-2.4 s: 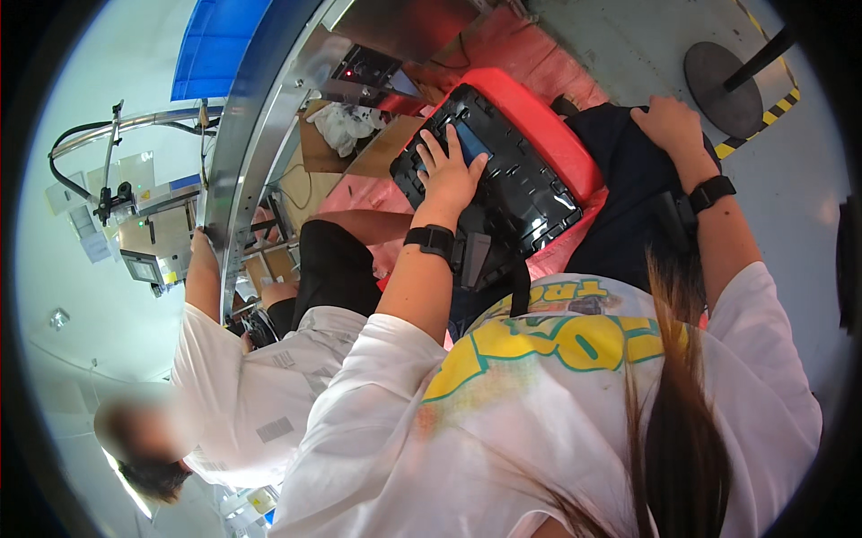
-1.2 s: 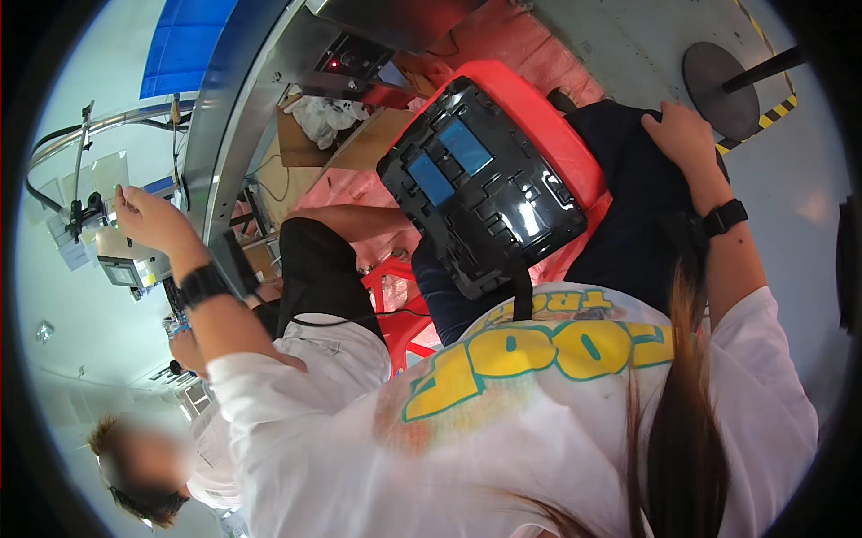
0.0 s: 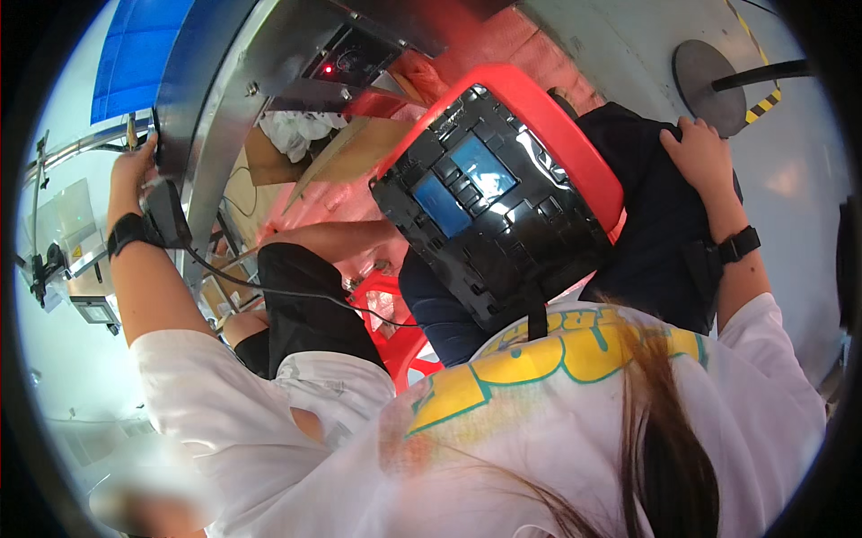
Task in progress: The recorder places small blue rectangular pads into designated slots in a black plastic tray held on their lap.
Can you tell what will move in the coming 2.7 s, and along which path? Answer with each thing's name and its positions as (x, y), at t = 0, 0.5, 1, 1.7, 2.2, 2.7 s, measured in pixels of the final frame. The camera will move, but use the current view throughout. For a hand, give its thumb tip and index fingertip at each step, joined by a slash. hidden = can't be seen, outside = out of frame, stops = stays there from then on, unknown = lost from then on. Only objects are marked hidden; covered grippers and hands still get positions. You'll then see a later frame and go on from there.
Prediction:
small blue rectangular pad: (155, 134) (128, 131) (505, 220) (525, 231) stops
left hand: (151, 137)/(148, 162) (140, 137)/(155, 160) (508, 230)/(517, 243) (527, 240)/(503, 267) (520, 244)/(499, 206) (486, 225)/(473, 202)
right hand: (666, 133)/(684, 129) (663, 131)/(681, 129) (657, 127)/(671, 124) stops

